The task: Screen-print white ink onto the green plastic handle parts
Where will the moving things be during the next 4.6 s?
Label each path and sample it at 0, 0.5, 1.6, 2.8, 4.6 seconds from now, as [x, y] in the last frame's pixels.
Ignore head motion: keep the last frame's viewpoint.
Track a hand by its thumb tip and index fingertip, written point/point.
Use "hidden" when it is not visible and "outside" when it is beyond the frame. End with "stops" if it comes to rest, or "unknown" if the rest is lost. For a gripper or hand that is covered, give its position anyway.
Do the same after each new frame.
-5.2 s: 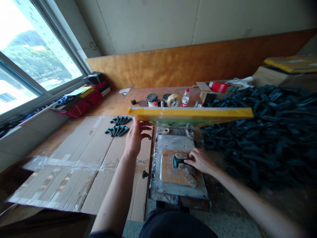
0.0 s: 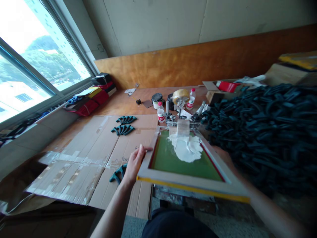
screen-printing frame with green mesh: [182, 159] [180, 165] [188, 135] [200, 118] [186, 157]
small squeegee: [183, 128] [183, 161] [184, 122] stops
green plastic handle: hidden hidden [186, 162] hidden [110, 144]
left hand: [145, 146]/[152, 148] [155, 164]/[152, 159] [142, 127]/[151, 128] unknown
right hand: [206, 149]/[202, 148] [190, 162]/[186, 163] [201, 142]/[202, 142] [216, 145]/[213, 140] [205, 144]/[202, 144]

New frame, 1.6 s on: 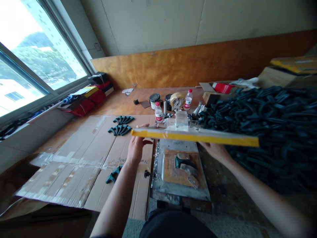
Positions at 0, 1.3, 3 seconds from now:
screen-printing frame with green mesh: [186, 135] [197, 119] [183, 157]
green plastic handle: [183, 162] hidden [107, 144]
right hand: [198, 142]/[199, 142] [213, 145]/[210, 140] [202, 144]/[199, 144]

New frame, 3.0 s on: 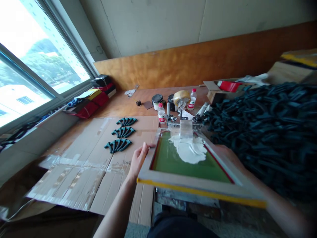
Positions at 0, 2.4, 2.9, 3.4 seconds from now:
screen-printing frame with green mesh: [188, 161] [192, 121] [192, 121] [184, 170]
right hand: [208, 147]/[205, 146] [236, 144]/[229, 146] [194, 164]/[188, 160] unknown

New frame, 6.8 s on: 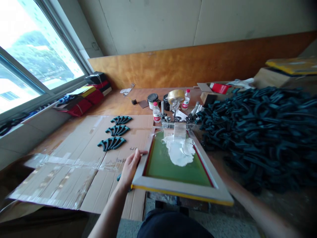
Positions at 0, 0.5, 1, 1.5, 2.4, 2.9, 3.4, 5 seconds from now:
screen-printing frame with green mesh: [176, 160] [173, 163] [174, 164] [180, 143] [182, 117] [182, 117] [177, 157] [183, 132]
small squeegee: [180, 131] [176, 158] [181, 169] [182, 126] stops
green plastic handle: hidden hidden hidden [178, 164] [143, 175] [117, 183] stops
green plastic handle: hidden hidden hidden hidden [210, 140] [185, 157] hidden [180, 161]
left hand: [141, 150]/[147, 151] [149, 166]/[148, 160] [149, 165]/[148, 160] [137, 134]/[145, 136] unknown
right hand: [198, 158]/[192, 154] [182, 159]/[180, 162] [183, 168]/[179, 169] [201, 128]/[200, 125] [215, 143]/[211, 140] [196, 160]/[184, 153] [197, 151]/[192, 148] [194, 143]/[196, 143]

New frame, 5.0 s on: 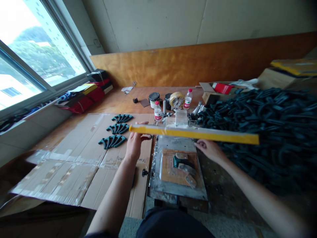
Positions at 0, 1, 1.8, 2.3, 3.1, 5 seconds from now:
screen-printing frame with green mesh: [184, 132] [190, 114] [178, 156] [174, 162] [176, 164] [182, 117]
small squeegee: [181, 118] [181, 118] [181, 118] [177, 166] [182, 138] hidden
green plastic handle: [181, 161] [113, 191] [112, 190] stops
left hand: [139, 124]/[148, 126] [117, 190]/[119, 196] [142, 145]/[149, 145] [150, 164]/[147, 157] [147, 156]/[147, 152] [132, 185]/[122, 181]
right hand: [195, 143]/[198, 144] [217, 146]/[214, 145] [200, 149]/[196, 148] [185, 164]/[182, 166] [184, 135]/[183, 124] unknown

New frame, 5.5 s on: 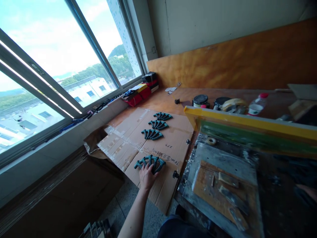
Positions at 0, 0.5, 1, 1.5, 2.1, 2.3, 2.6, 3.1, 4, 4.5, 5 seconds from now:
screen-printing frame with green mesh: [243, 132] [243, 132] [243, 132] [229, 186] [216, 184] [217, 184] [218, 185] [262, 133] [258, 132] [258, 132] [228, 181]
small squeegee: hidden hidden hidden [241, 151] [230, 198] [228, 183] [225, 166] hidden hidden hidden [233, 148]
green plastic handle: [160, 165] [153, 150] stops
green plastic handle: [155, 163] [150, 147] stops
green plastic handle: [151, 161] [147, 145] stops
green plastic handle: [145, 161] [144, 143] stops
green plastic handle: [139, 165] [139, 144] stops
green plastic handle: hidden [245, 190] [222, 183] hidden hidden hidden hidden [228, 185] [162, 169] [164, 174] [164, 174]
green plastic handle: hidden hidden hidden hidden hidden hidden hidden hidden outside [232, 190] hidden
left hand: [157, 172]/[153, 164] [148, 154]/[148, 148] [177, 136]/[177, 131] [184, 151]/[188, 151] [187, 168]/[184, 160] [187, 168]/[184, 160] [188, 167]/[182, 157] [186, 118]/[194, 124] [165, 178]/[165, 177] [181, 132]/[184, 132] [184, 150]/[188, 153]

